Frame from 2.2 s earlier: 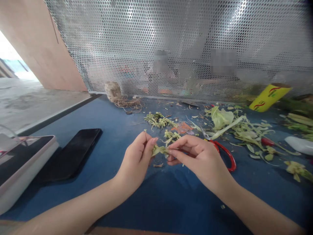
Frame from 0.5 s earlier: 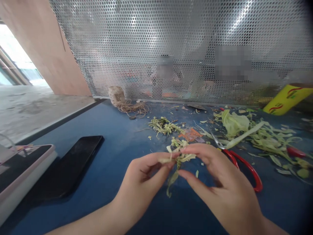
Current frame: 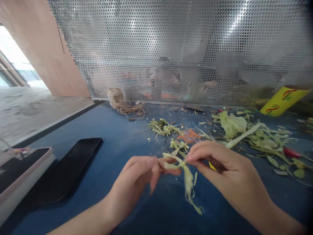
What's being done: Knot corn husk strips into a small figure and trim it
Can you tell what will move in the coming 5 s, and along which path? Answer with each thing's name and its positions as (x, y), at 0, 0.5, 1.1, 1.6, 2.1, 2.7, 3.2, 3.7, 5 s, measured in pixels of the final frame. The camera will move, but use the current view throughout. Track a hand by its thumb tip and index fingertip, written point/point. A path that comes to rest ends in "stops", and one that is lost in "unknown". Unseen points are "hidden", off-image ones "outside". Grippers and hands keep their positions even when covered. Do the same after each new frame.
knotted pale green corn husk figure: (182, 166) (176, 195) (183, 191) (171, 166) (168, 161) (169, 167) (171, 168) (166, 165) (174, 172)
left hand: (162, 160)/(164, 198) (167, 155)/(170, 186) (189, 192)/(194, 200) (176, 167)/(174, 162) (170, 160)/(168, 162) (177, 167)/(170, 165) (178, 168)/(168, 172) (174, 165)/(176, 162) (180, 175)/(178, 179)
right hand: (193, 160)/(191, 165) (197, 199)/(187, 221) (191, 182)/(186, 184) (183, 183)/(176, 174) (196, 168)/(185, 164) (188, 170)/(176, 160) (190, 167)/(177, 157) (179, 183)/(170, 176) (182, 168)/(178, 162)

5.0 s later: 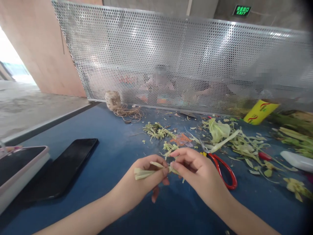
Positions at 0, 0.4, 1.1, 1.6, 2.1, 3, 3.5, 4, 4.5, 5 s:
knotted pale green corn husk figure: (165, 169) (166, 168) (172, 181) (166, 165) (167, 159) (165, 157) (167, 160) (167, 166) (169, 166) (173, 168)
left hand: (170, 171)/(169, 175) (168, 166)/(165, 173) (174, 178)/(170, 186) (172, 169)/(172, 170) (171, 162)/(173, 162) (168, 160)/(169, 164) (174, 164)/(176, 161) (172, 169)/(175, 165) (175, 173)/(179, 167) (180, 176)/(180, 175)
right hand: (173, 165)/(169, 160) (178, 165)/(169, 162) (177, 188)/(176, 189) (171, 167)/(173, 169) (173, 166)/(169, 165) (179, 169)/(172, 171) (175, 170)/(173, 164) (178, 181)/(169, 183) (175, 184)/(177, 187) (174, 176)/(181, 171)

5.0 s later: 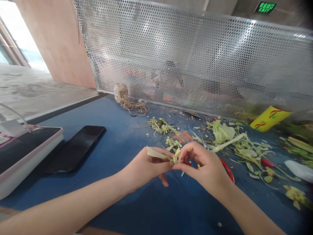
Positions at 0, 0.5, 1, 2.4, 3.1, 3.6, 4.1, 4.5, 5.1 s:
knotted pale green corn husk figure: (174, 159) (174, 160) (173, 155) (171, 154) (170, 160) (172, 155) (177, 164) (182, 172) (177, 174)
left hand: (180, 166)/(181, 165) (178, 169)/(182, 173) (176, 154)/(174, 166) (178, 159)/(179, 165) (178, 155)/(176, 171) (175, 161)/(175, 176) (179, 167)/(177, 185) (182, 175)/(181, 187) (174, 180)/(183, 186)
right hand: (175, 166)/(182, 162) (176, 163)/(184, 161) (176, 164)/(183, 158) (180, 156)/(174, 157) (177, 164)/(175, 165) (177, 160)/(175, 155) (178, 161)/(170, 149) (182, 171)/(176, 169) (183, 176)/(175, 176)

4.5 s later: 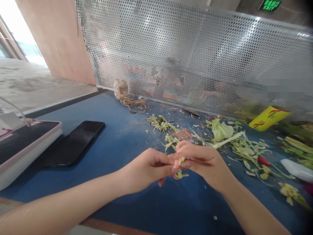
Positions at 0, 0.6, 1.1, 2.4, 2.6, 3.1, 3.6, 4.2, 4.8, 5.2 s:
knotted pale green corn husk figure: (180, 167) (175, 169) (176, 170) (177, 170) (177, 168) (174, 159) (173, 157) (175, 159) (176, 163) (176, 163)
left hand: (180, 170)/(179, 181) (172, 175)/(181, 180) (174, 176)/(183, 179) (173, 182)/(180, 182) (171, 178)/(175, 179) (171, 171)/(175, 170) (166, 165)/(177, 163) (171, 168)/(181, 166) (169, 167)/(178, 175) (170, 168)/(180, 176)
right hand: (180, 166)/(174, 163) (181, 171)/(173, 171) (181, 171)/(180, 175) (183, 172)/(180, 170) (183, 171)/(175, 163) (183, 170)/(176, 174) (183, 162)/(179, 164) (187, 166)/(177, 169) (184, 167)/(180, 176) (184, 167)/(182, 165)

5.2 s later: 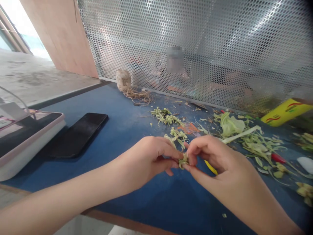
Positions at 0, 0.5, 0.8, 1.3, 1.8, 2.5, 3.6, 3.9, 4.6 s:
knotted pale green corn husk figure: (183, 159) (181, 160) (179, 159) (181, 151) (184, 151) (186, 151) (187, 151) (190, 153) (191, 145)
left hand: (177, 164)/(188, 173) (175, 165)/(188, 173) (173, 164)/(183, 169) (177, 162)/(185, 155) (181, 163)/(183, 158) (183, 163)/(192, 114) (185, 152)/(161, 119) (184, 150)/(160, 125) (181, 161)/(181, 136)
right hand: (193, 163)/(191, 162) (189, 165)/(187, 156) (188, 163)/(187, 151) (186, 155)/(188, 146) (191, 155)/(196, 145) (193, 162)/(205, 147) (183, 166)/(203, 142) (185, 162)/(209, 139) (197, 153)/(215, 132)

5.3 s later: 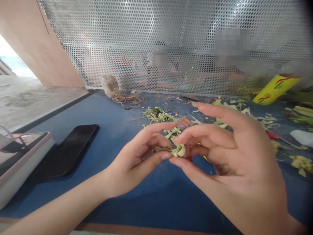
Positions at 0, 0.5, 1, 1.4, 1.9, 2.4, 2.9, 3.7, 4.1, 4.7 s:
knotted pale green corn husk figure: (178, 150) (172, 146) (173, 149) (171, 142) (173, 141) (169, 139) (170, 142) stops
left hand: (169, 154)/(176, 127) (164, 152)/(173, 136) (165, 152)/(169, 133) (165, 142)/(165, 131) (165, 150)/(177, 135) (161, 146)/(169, 129) (161, 149)/(172, 133) (162, 152)/(174, 136) (162, 148)/(169, 130) (164, 148)/(171, 134)
right hand: (180, 158)/(199, 108) (178, 160)/(181, 130) (179, 148)/(173, 139) (176, 145)/(173, 134) (170, 150)/(171, 140) (172, 153)/(169, 134) (171, 149)/(174, 135) (170, 151)/(175, 137) (170, 152)/(186, 135) (178, 157)/(169, 152)

